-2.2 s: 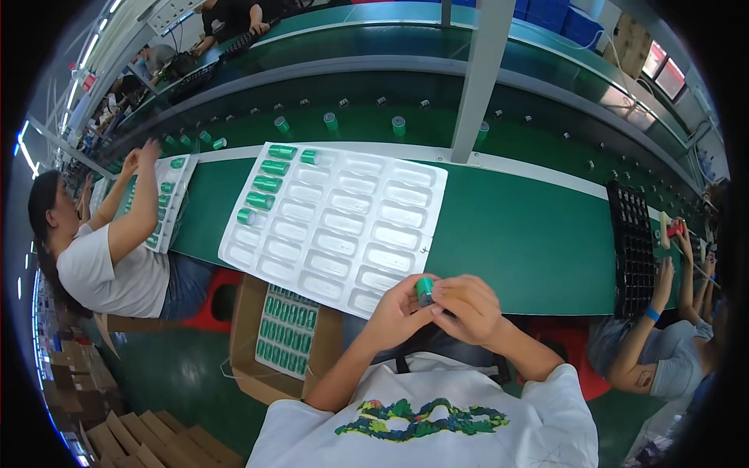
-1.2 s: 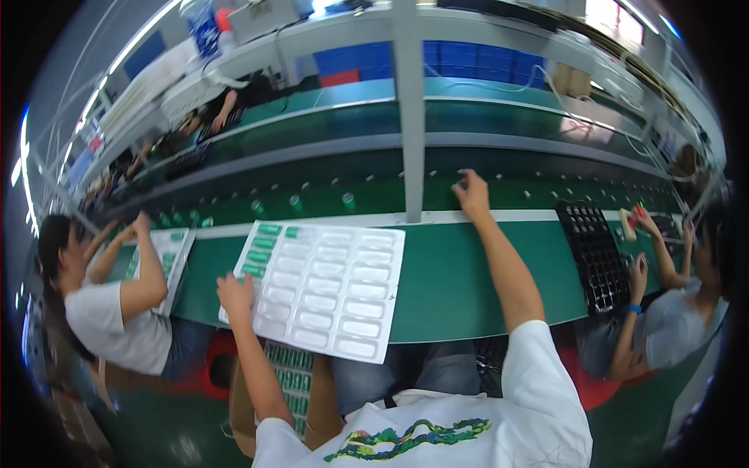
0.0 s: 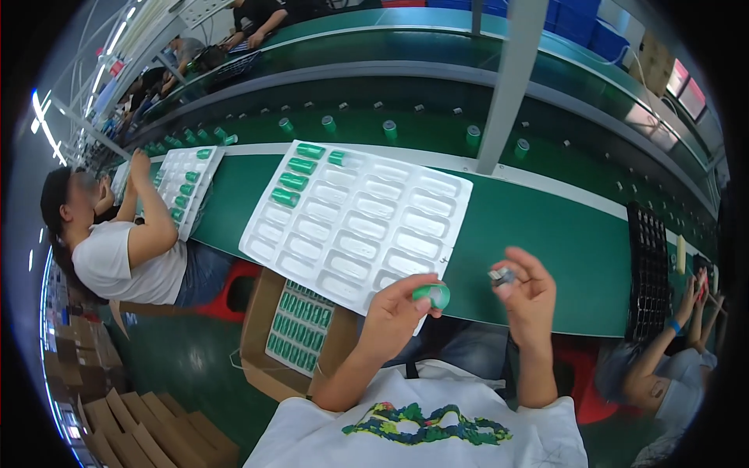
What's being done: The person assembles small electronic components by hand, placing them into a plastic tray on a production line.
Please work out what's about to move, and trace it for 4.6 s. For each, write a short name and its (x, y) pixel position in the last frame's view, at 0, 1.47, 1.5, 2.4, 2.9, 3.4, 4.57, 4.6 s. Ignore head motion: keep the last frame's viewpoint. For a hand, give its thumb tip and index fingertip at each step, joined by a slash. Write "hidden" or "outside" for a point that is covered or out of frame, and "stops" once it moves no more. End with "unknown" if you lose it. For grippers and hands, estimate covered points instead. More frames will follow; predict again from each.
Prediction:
green cylindrical shell: (431, 296) (511, 209) (528, 184) (475, 140) stops
green cylindrical shell: (290, 200) (290, 200) (290, 200) (286, 194) (283, 199) (423, 281) (442, 304) (441, 303)
small gray electronic insert: hidden hidden hidden (588, 172) (577, 184) (499, 278) (454, 308) (453, 306)
left hand: (427, 309)/(432, 275) (372, 253)/(366, 222) (356, 234)/(348, 207) (293, 192)/(283, 191) (289, 203)/(277, 193) (409, 280)/(426, 259) (442, 303)/(444, 287) (440, 303)/(442, 287)
right hand: (504, 284)/(510, 247) (509, 214)/(522, 197) (522, 195)/(535, 180) (585, 175)/(591, 172) (574, 183)/(577, 176) (489, 290)/(502, 258) (451, 321)/(458, 296) (451, 321)/(458, 296)

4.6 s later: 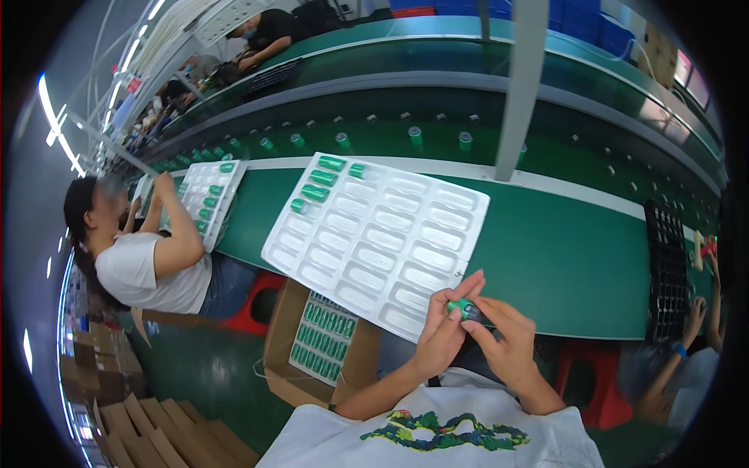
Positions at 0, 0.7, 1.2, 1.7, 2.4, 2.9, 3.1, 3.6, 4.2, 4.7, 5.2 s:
green cylindrical shell: (459, 309) (449, 317) (461, 324) (471, 317) (457, 317) (585, 161) (479, 141) stops
green cylindrical shell: (298, 205) (298, 205) (298, 205) (298, 205) (298, 205) (303, 202) (292, 210) (396, 235) (441, 290) (460, 334) (462, 336)
small gray electronic insert: (472, 312) (489, 304) (483, 320) (480, 326) (482, 318) hidden hidden hidden hidden hidden hidden
small gray electronic insert: hidden hidden hidden hidden hidden hidden hidden (575, 158) (572, 225) (482, 333) (484, 337)
left hand: (459, 310)/(460, 293) (479, 305)/(487, 293) (465, 312)/(479, 303) (465, 316)/(478, 306) (487, 327)/(490, 303) (308, 202)/(293, 195) (293, 212)/(282, 205) (375, 235)/(385, 216) (446, 301)/(443, 274) (468, 348)/(473, 320) (473, 349)/(477, 324)
right hand: (470, 327)/(477, 302) (490, 315)/(494, 293) (484, 332)/(492, 308) (485, 339)/(490, 321) (492, 316)/(498, 301) (547, 157)/(556, 150) (556, 160)/(568, 143) (570, 160)/(575, 155) (583, 225)/(572, 201) (485, 346)/(486, 318) (484, 351)/(483, 326)

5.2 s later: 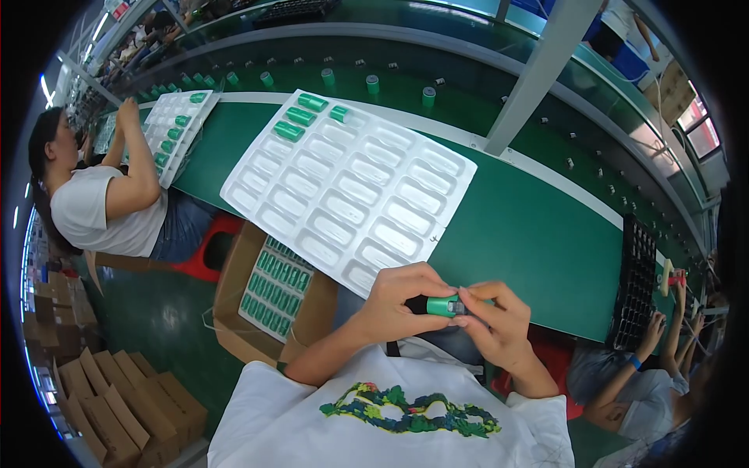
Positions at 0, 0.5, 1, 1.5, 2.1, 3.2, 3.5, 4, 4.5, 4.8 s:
green cylindrical shell: (441, 307) (460, 315) (455, 300) (549, 136) hidden (513, 112) stops
green cylindrical shell: (295, 133) (295, 133) (295, 133) (295, 133) (291, 126) (460, 278) (462, 294) (467, 291) (470, 282) (478, 278)
small gray electronic insert: (458, 308) (474, 314) hidden hidden hidden hidden hidden hidden hidden hidden
small gray electronic insert: hidden hidden hidden hidden hidden (504, 279) (510, 285) (480, 294) (475, 286) (485, 281)
left hand: (444, 318)/(452, 294) (461, 329)/(465, 305) (455, 305)/(455, 283) (345, 142)/(331, 121) (294, 130)/(277, 120) (449, 284)/(456, 247) (453, 294)/(477, 267) (455, 278)/(473, 276) (454, 266)/(471, 274) (462, 260)/(478, 270)
right hand: (457, 323)/(459, 297) (469, 265)/(452, 272) (467, 264)/(455, 258) (536, 134)/(545, 124) (526, 153)/(535, 142) (508, 290)/(510, 254) (504, 302)/(521, 265) (488, 310)/(494, 285) (484, 305)/(490, 287) (490, 299)/(496, 281)

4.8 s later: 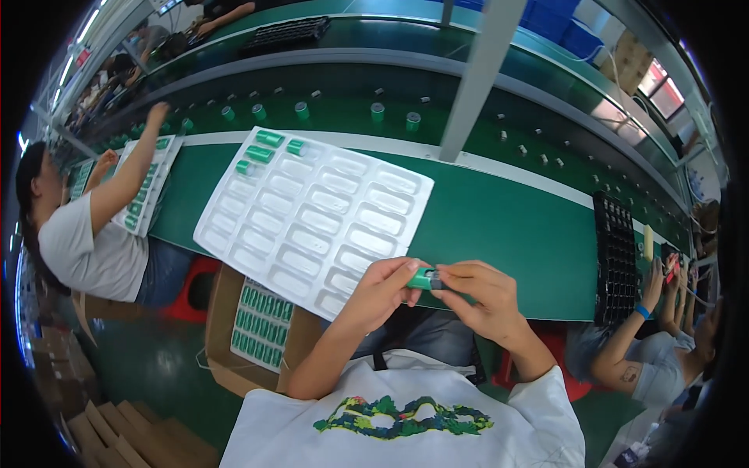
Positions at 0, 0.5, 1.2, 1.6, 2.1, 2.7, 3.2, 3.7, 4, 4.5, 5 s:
green cylindrical shell: (420, 278) (410, 284) (393, 278) (472, 135) (459, 128) (429, 115) stops
green cylindrical shell: (243, 167) (243, 167) (243, 167) (242, 163) (237, 160) (339, 251) (404, 273) (404, 284) (411, 283) (409, 286) (543, 158)
small gray electronic insert: hidden hidden hidden hidden hidden (523, 141) (440, 272) (421, 285) (428, 283) hidden hidden
left hand: (411, 264)/(429, 271) (411, 268)/(429, 275) (424, 295)/(429, 281) (264, 164)/(244, 154) (240, 162)/(241, 159) (313, 240)/(338, 237) (390, 270)/(398, 258) (395, 280)/(402, 271) (403, 278)/(413, 270) (424, 298)/(426, 277) (328, 191)/(319, 174)
right hand: (443, 296)/(444, 278) (434, 302)/(437, 275) (421, 287)/(420, 266) (470, 133)/(473, 118) (470, 134)/(476, 113) (528, 150)/(525, 141) (439, 286)/(439, 256) (427, 301)/(428, 276) (432, 298)/(434, 275) (420, 311)/(424, 287) (528, 155)/(537, 146)

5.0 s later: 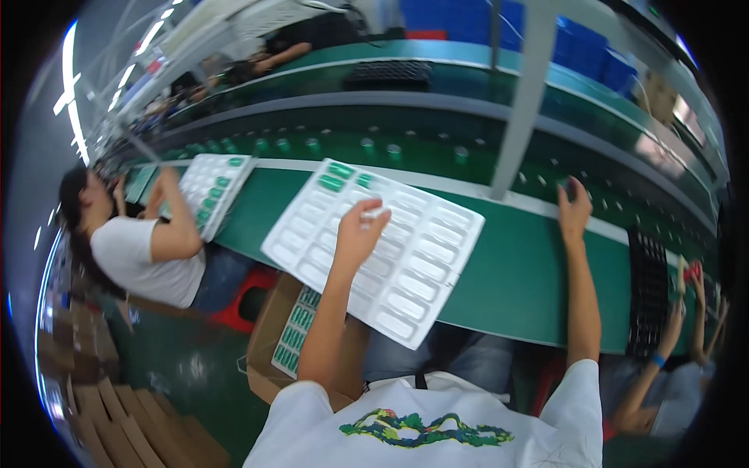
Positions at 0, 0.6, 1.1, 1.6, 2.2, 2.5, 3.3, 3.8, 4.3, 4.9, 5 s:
green cylindrical shell: (570, 191) (502, 166) stops
green cylindrical shell: (337, 185) (314, 183) (363, 219) (390, 265) (407, 285) (409, 292) (421, 315) (552, 181) (533, 175) stops
green cylindrical shell: (325, 180) (325, 180) (325, 180) (325, 180) (325, 180) (325, 180) (325, 180) (314, 182) (309, 174) (412, 244) (428, 253)
small gray electronic insert: hidden hidden (568, 181) (572, 198) (441, 285) (460, 282) hidden hidden hidden hidden hidden
small gray electronic insert: hidden hidden hidden hidden hidden hidden hidden hidden hidden (569, 208) (558, 222)
left hand: (381, 220)/(373, 205) (329, 183)/(316, 177) (349, 219)/(356, 204) (383, 268)/(388, 246) (415, 290)/(418, 274) (440, 287)/(441, 273) (462, 318)/(463, 298) (327, 182)/(310, 172) (318, 178)/(309, 168) (418, 260)/(413, 227) (428, 269)/(428, 239)
right hand: (554, 188)/(563, 179) (557, 189)/(567, 175) (563, 187)/(569, 178) (574, 200)/(570, 190) (448, 300)/(452, 273) (462, 293)/(463, 277) (460, 314)/(464, 294) (537, 182)/(547, 174) (548, 191)/(556, 175) (576, 209)/(567, 199) (566, 220)/(554, 210)

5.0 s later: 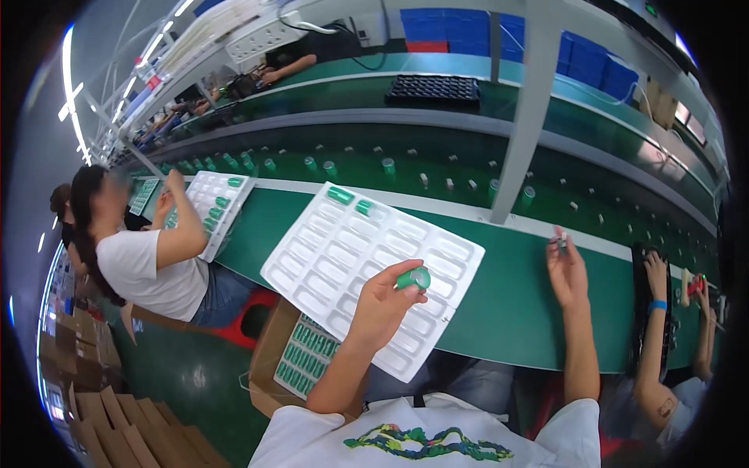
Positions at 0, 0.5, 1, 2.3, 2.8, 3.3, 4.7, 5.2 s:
green cylindrical shell: (413, 280) (470, 318) (480, 323) (545, 196) hidden hidden hidden hidden
green cylindrical shell: (364, 206) (364, 206) (364, 206) (364, 206) (369, 197) (356, 204) (453, 349) (475, 351)
small gray electronic insert: (559, 241) (479, 324) (483, 329) hidden hidden hidden hidden hidden
small gray electronic insert: hidden hidden hidden hidden hidden (575, 208) (470, 345) (485, 350)
left hand: (416, 294)/(417, 264) (456, 327)/(459, 308) (468, 332)/(470, 314) (384, 206)/(368, 190) (382, 200)/(370, 189) (370, 205)/(360, 192) (449, 348)/(459, 335) (474, 332)/(479, 347)
right hand: (567, 239)/(555, 228) (481, 339)/(489, 310) (489, 347)/(493, 324) (532, 201)/(541, 179) (543, 199)/(542, 188) (576, 207)/(576, 193) (479, 358)/(486, 335) (490, 358)/(485, 343)

